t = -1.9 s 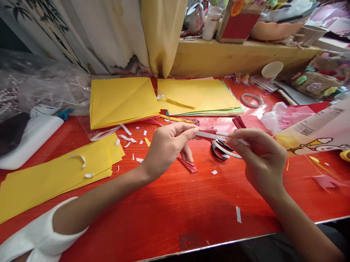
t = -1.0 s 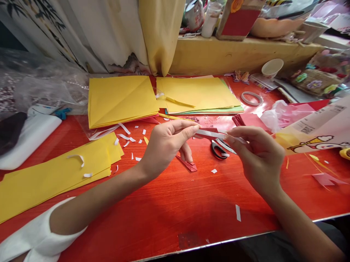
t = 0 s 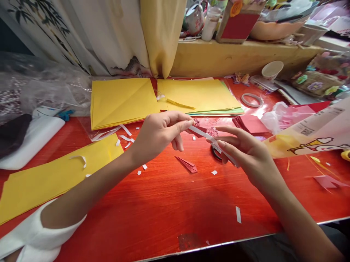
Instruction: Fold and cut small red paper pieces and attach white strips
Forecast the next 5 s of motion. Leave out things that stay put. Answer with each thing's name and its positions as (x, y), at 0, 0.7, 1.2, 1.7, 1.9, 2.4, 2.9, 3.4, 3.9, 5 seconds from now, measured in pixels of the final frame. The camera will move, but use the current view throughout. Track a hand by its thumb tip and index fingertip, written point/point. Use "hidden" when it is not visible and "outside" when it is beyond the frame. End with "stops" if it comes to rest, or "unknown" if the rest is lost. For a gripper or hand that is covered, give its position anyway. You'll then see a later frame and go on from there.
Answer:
white double-sided tape roll: (225, 153) (219, 174) (207, 176) (201, 179) (204, 178) (203, 177) (199, 170) (204, 167) (214, 190) (179, 174)
folded red paper piece with white strip: (198, 131) (191, 133) (188, 137) (188, 129) (189, 129) (188, 129) (185, 120) (196, 123) (197, 138) (198, 119)
left hand: (193, 123)/(196, 127) (188, 123)/(193, 129) (187, 125)/(194, 122) (193, 120)/(183, 126) (195, 124)/(182, 135) (200, 122)/(187, 133) (197, 119)/(186, 127) (190, 121)/(186, 133) (201, 138)/(195, 145) (200, 118)/(197, 130)
right hand: (219, 143)/(215, 130) (215, 154)/(215, 123) (210, 147)/(201, 139) (185, 143)/(183, 152) (185, 142)/(184, 151) (185, 148)/(180, 150) (184, 147)/(178, 150) (200, 142)/(192, 136) (197, 157)/(193, 166) (220, 144)/(220, 146)

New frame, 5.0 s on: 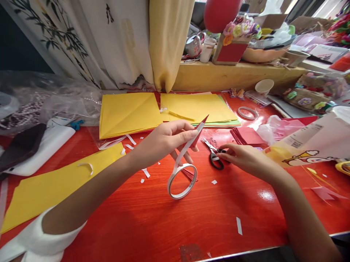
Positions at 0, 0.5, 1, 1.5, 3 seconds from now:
white double-sided tape roll: (182, 181) (183, 181) (182, 181) (181, 181) (181, 172)
black-handled scissors: (214, 154) (214, 154) (214, 154) (214, 155) (223, 153)
left hand: (200, 132)/(197, 143) (199, 132)/(197, 142) (199, 136)/(197, 144) (200, 138)/(199, 147) (199, 153)/(219, 133)
right hand: (219, 154)/(220, 156) (220, 154)/(222, 156) (219, 153)/(224, 159) (218, 156)/(224, 160) (226, 155)/(218, 150)

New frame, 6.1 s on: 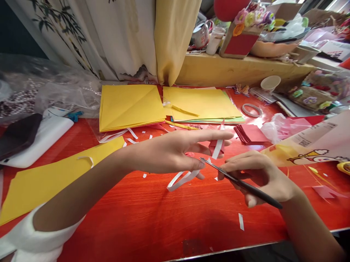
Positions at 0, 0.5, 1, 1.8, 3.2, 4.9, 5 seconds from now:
white double-sided tape roll: (182, 180) (182, 171) (183, 169) hidden (199, 185) (178, 137) (173, 134)
folded red paper piece with white strip: (218, 146) (212, 127) (214, 120) (234, 118) (199, 201) stops
black-handled scissors: hidden (244, 182) (240, 160) (211, 184) (235, 159) (224, 147) (220, 144)
left hand: (205, 166)/(243, 139) (209, 158)/(239, 123) (214, 153)/(252, 104) unknown

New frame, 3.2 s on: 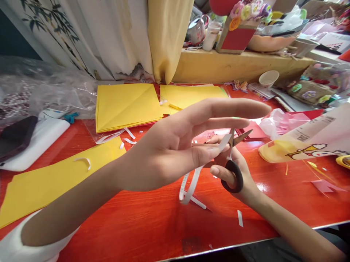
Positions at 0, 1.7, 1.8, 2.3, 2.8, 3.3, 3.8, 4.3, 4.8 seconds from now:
white double-sided tape roll: (189, 186) (175, 135) (170, 133) (168, 137) stops
black-handled scissors: (231, 156) (222, 144) (218, 141) (214, 144) (215, 143) (215, 142) (221, 139) stops
left hand: (218, 138)/(256, 108) (171, 134)/(171, 139) (169, 140)/(168, 144) (203, 144)/(201, 142) (204, 135)/(201, 142) (200, 132)/(200, 139) (204, 133)/(201, 138) (206, 142)/(205, 143) (203, 141)/(201, 145)
right hand: (207, 167)/(212, 145) (208, 148)/(215, 127) (210, 145)/(215, 125) (213, 149)/(219, 119) (215, 149)/(225, 118) (216, 148)/(226, 117) (220, 146)/(235, 114) stops

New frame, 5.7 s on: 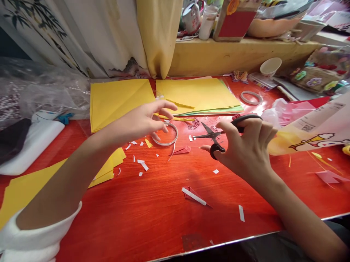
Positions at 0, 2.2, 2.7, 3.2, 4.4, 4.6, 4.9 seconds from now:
black-handled scissors: (217, 136) (214, 134) (212, 136) (210, 138) stops
left hand: (168, 127)/(175, 120) (131, 93)/(129, 104) (142, 104)/(151, 102) (151, 107)/(149, 118) (165, 109)/(161, 126) (165, 116)/(169, 117) (163, 114)/(169, 116)
right hand: (218, 142)/(220, 125) (213, 143)/(215, 123) (210, 144)/(212, 125) (210, 145)/(209, 127) stops

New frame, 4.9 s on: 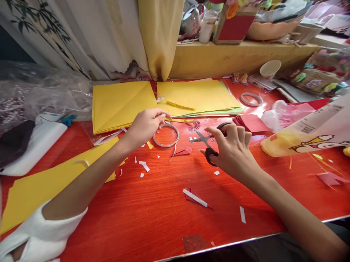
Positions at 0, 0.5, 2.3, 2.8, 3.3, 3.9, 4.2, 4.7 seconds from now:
left hand: (164, 116)/(170, 117) (169, 119)/(171, 122) (153, 106)/(153, 111) (152, 110)/(156, 113) (152, 115)/(155, 115) (155, 114)/(156, 118) (155, 115)/(160, 115) (153, 113)/(155, 118)

